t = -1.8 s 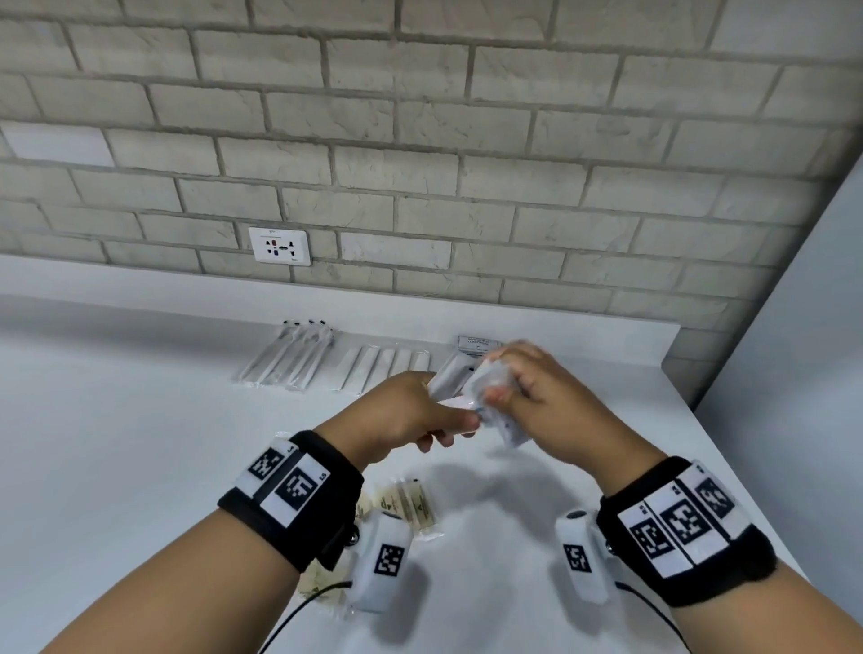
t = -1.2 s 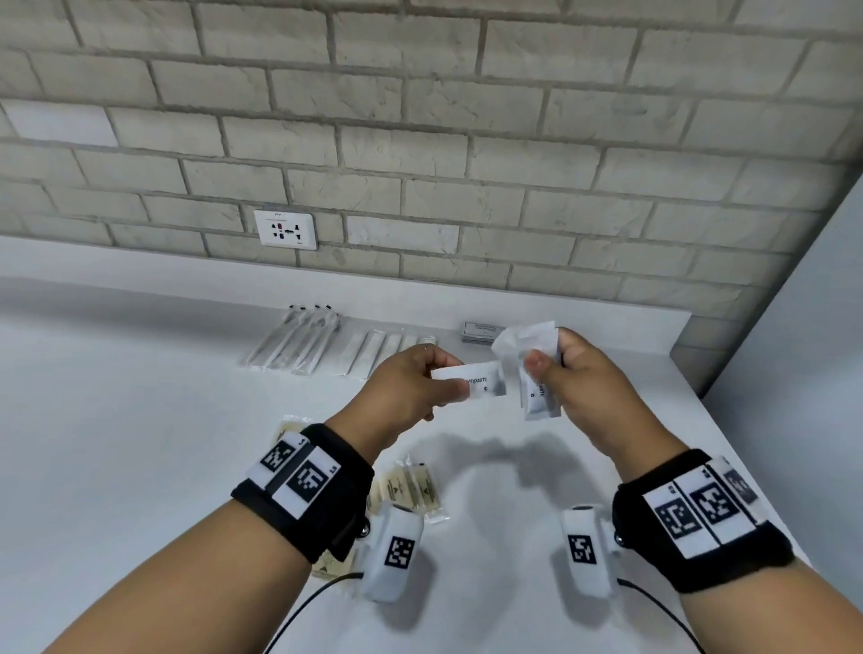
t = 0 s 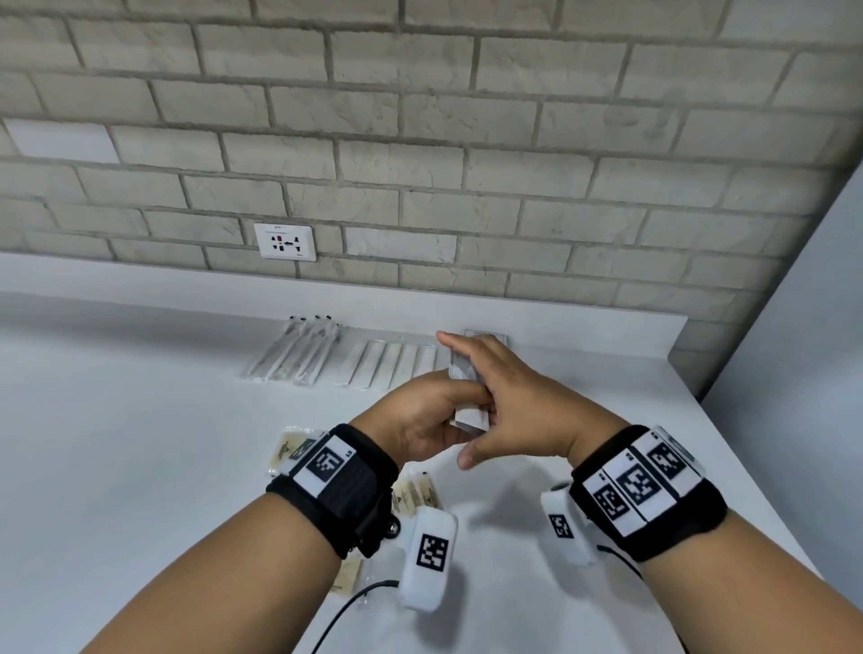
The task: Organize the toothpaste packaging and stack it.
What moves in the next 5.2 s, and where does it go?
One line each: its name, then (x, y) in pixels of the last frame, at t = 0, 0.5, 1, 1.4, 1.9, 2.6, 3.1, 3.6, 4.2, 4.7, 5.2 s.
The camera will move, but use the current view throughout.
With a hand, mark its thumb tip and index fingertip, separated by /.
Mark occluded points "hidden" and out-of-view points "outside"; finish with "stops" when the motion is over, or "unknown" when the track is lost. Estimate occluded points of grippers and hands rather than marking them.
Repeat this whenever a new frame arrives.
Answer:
white toothpaste packets: (468, 391) (444, 358) (458, 355) (503, 489) (511, 491) (518, 494) (531, 435) (552, 366) (551, 345) stops
left hand: (488, 404)/(501, 399) (462, 352)/(475, 339) (489, 340)/(493, 346) (488, 463)/(477, 436) (491, 499)/(491, 481) (502, 495)/(501, 472) (519, 429)/(515, 421) (553, 368)/(542, 358) (541, 338)/(550, 334) (528, 345)/(520, 330) (374, 429)/(362, 414)
right hand: (458, 456)/(440, 330) (465, 365)/(473, 335) (472, 370)/(462, 345) (518, 493)/(532, 491) (521, 508)/(530, 472) (530, 509)/(537, 486) (546, 448)/(546, 434) (566, 365)/(563, 362) (561, 352)/(560, 345) (577, 376)/(586, 359) (517, 452)/(529, 444)

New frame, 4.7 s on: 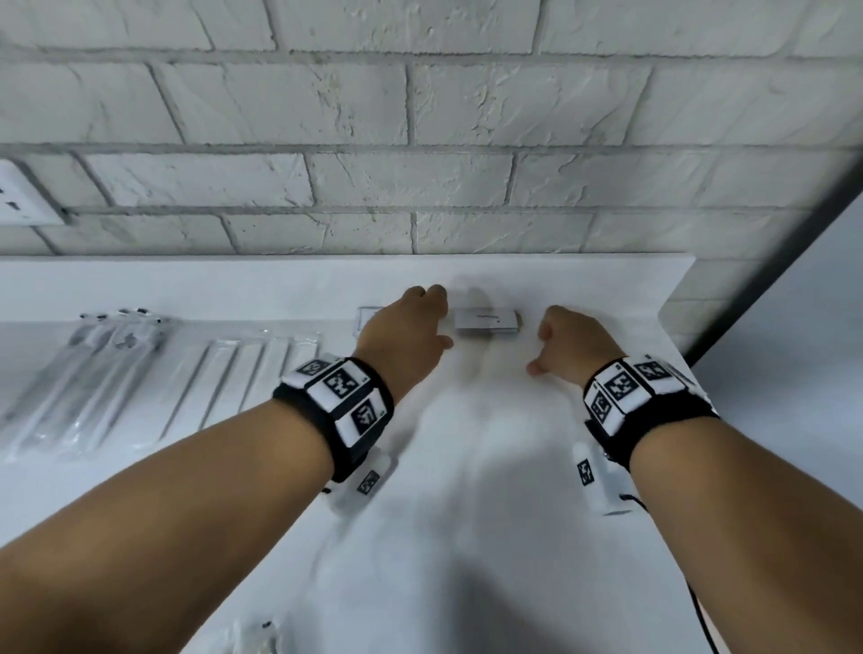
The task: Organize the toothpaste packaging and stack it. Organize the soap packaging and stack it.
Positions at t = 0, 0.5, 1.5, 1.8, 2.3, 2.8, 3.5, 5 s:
left hand: (450, 336)/(437, 311) (157, 572)/(149, 528) outside outside outside outside outside outside
right hand: (531, 368)/(544, 337) (427, 556)/(452, 521) outside outside outside outside outside outside

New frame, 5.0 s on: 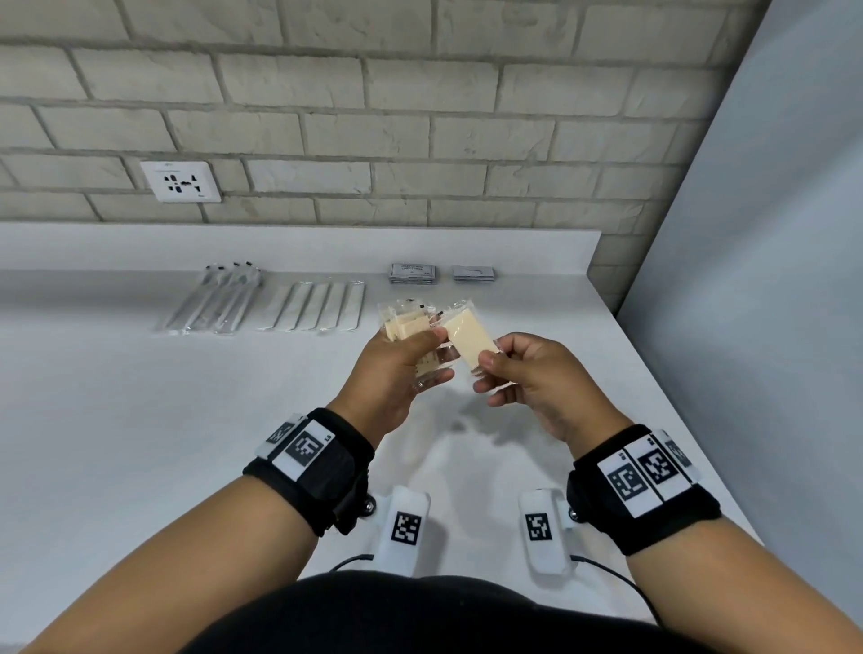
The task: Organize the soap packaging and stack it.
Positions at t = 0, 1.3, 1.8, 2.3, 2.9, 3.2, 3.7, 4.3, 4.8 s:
bunch of wrapped beige soaps: (411, 332) (371, 346) (351, 324) (342, 322) (351, 337) (357, 337) (345, 342) (324, 323) (309, 320)
wrapped beige soap bar: (471, 337) (449, 429) (449, 429) (449, 429) (449, 429) (449, 429) hidden hidden hidden
wrapped beige soap bar: hidden (403, 352) (389, 325) (383, 315) (393, 341) (394, 339) (462, 431) (445, 414) (445, 414)
wrapped beige soap bar: hidden hidden hidden hidden hidden hidden hidden (352, 311) (332, 309)
left hand: (443, 328)/(444, 315) (403, 353)/(409, 339) (379, 316)/(387, 317) (378, 329)/(376, 317) (384, 355)/(385, 339) (387, 354)/(389, 339) (354, 341)/(368, 328) (351, 316)/(360, 314) (332, 311)/(335, 309)
right hand: (480, 359)/(483, 361) (418, 351)/(424, 355) (418, 331)/(396, 310) (399, 319)/(402, 288) (401, 326)/(400, 313) (401, 319)/(418, 317) (464, 423)/(467, 393) (378, 315)/(379, 321) (360, 326)/(362, 313)

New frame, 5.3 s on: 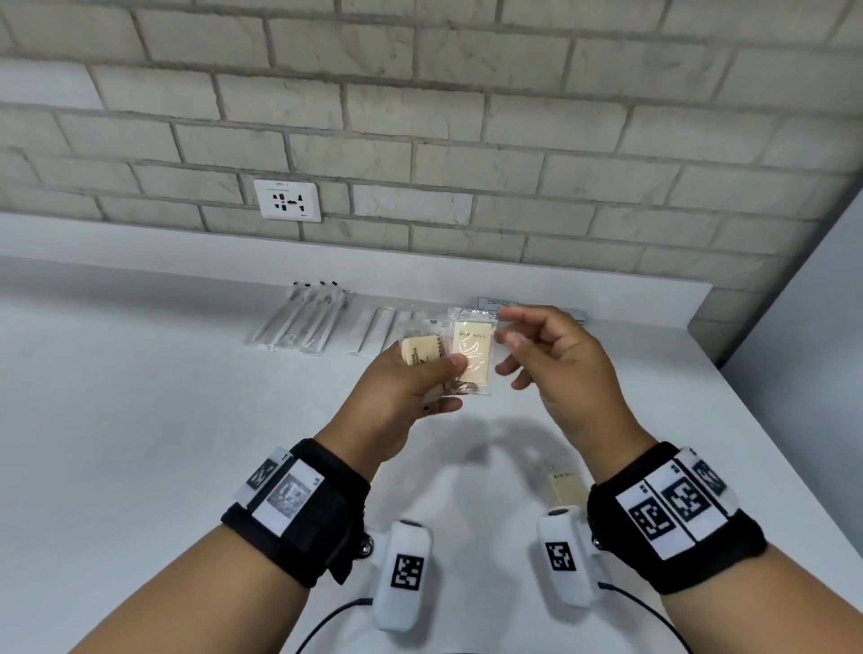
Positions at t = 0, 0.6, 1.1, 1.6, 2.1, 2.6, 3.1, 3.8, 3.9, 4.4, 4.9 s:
bunch of wrapped beige soaps: (422, 355) (429, 357) (426, 383) (432, 357) (420, 358) (422, 353) (426, 351) (437, 396) (443, 397) (465, 375) (474, 357)
wrapped beige soap bar: (471, 353) (487, 364) (574, 499) (567, 505) (567, 505) (567, 505) (567, 505) (567, 505) hidden hidden hidden
wrapped beige soap bar: hidden hidden hidden (476, 361) (479, 362) (474, 364) (482, 365) (580, 460) (573, 487) (566, 489) (566, 489)
left hand: (466, 358)/(461, 345) (468, 367)/(466, 350) (442, 380)/(453, 366) (470, 363)/(472, 355) (456, 365)/(453, 359) (463, 359)/(458, 343) (460, 345)/(456, 340) (450, 381)/(452, 374) (454, 381)/(458, 373) (455, 378)/(465, 360) (449, 357)/(455, 353)
right hand: (505, 339)/(499, 315) (494, 359)/(502, 341) (580, 487)/(585, 482) (479, 369)/(493, 373) (480, 364)/(490, 363) (495, 360)/(496, 328) (486, 394)/(494, 386) (582, 453)/(549, 427) (577, 479)/(547, 462) (483, 389)/(488, 378) (478, 380)/(483, 365)

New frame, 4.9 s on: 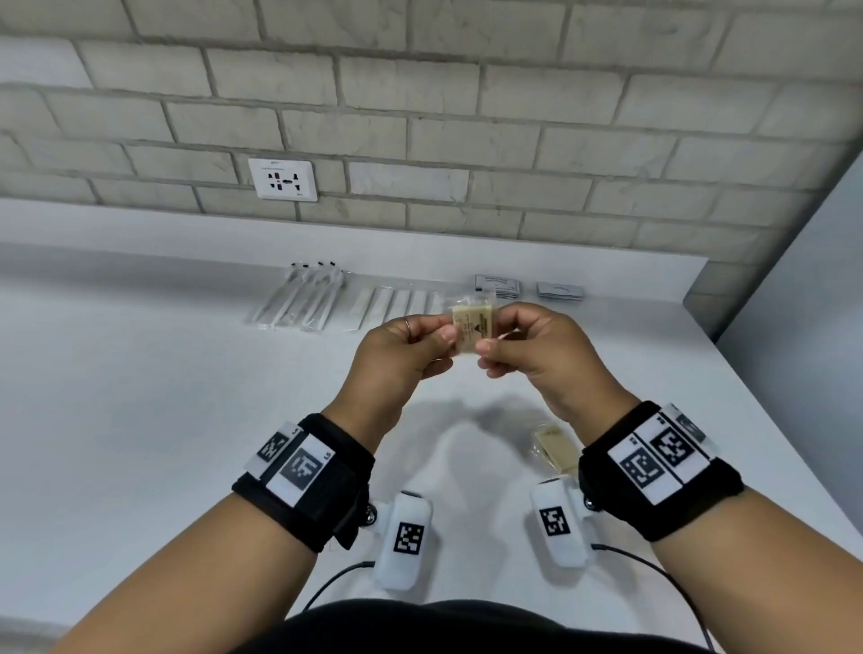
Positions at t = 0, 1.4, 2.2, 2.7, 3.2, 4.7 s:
bunch of wrapped beige soaps: (472, 326) (544, 414) (541, 416) (524, 414) (520, 414) (512, 356)
left hand: (447, 327)/(454, 324) (524, 393)/(518, 397) (537, 435)/(539, 438) (514, 436)/(503, 395) (509, 433)/(506, 400) (535, 340)/(535, 343)
right hand: (476, 349)/(481, 333) (534, 403)/(537, 392) (546, 449)/(551, 437) (540, 437)/(537, 392) (533, 430)/(522, 380) (540, 371)/(564, 337)

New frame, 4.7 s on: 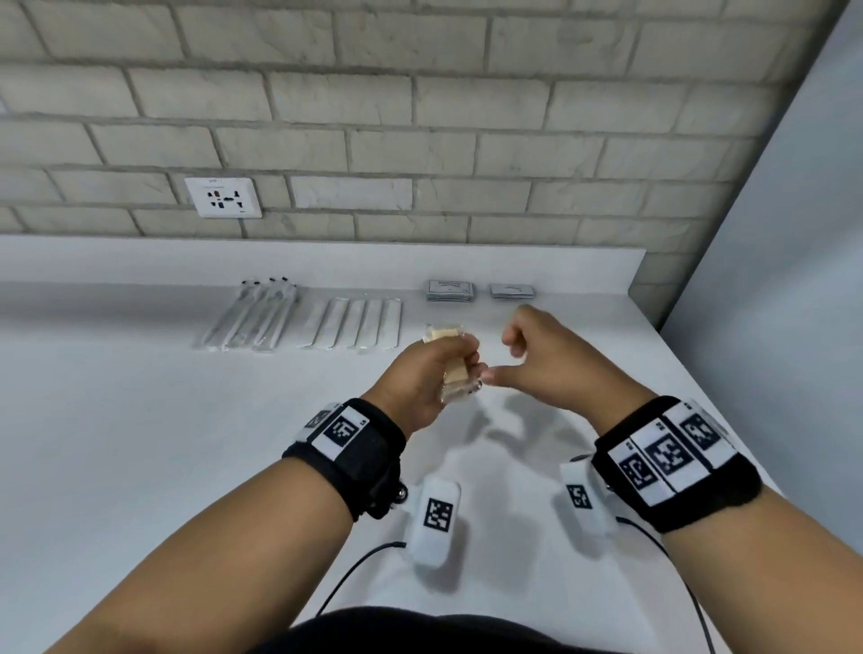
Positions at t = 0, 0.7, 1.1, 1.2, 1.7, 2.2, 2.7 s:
bunch of wrapped beige soaps: (453, 361) (461, 350) (520, 325) (542, 320) (560, 285) stops
left hand: (475, 344)/(474, 347) (484, 326)/(484, 321) (538, 308)/(541, 314) (548, 311)/(553, 315) (579, 294)/(574, 299) (580, 289)/(579, 292) (574, 295)/(578, 290)
right hand: (478, 375)/(501, 339) (487, 340)/(486, 321) (519, 336)/(514, 327) (540, 331)/(540, 327) (565, 296)/(569, 289) (568, 290)/(566, 291) (569, 289)/(573, 285)

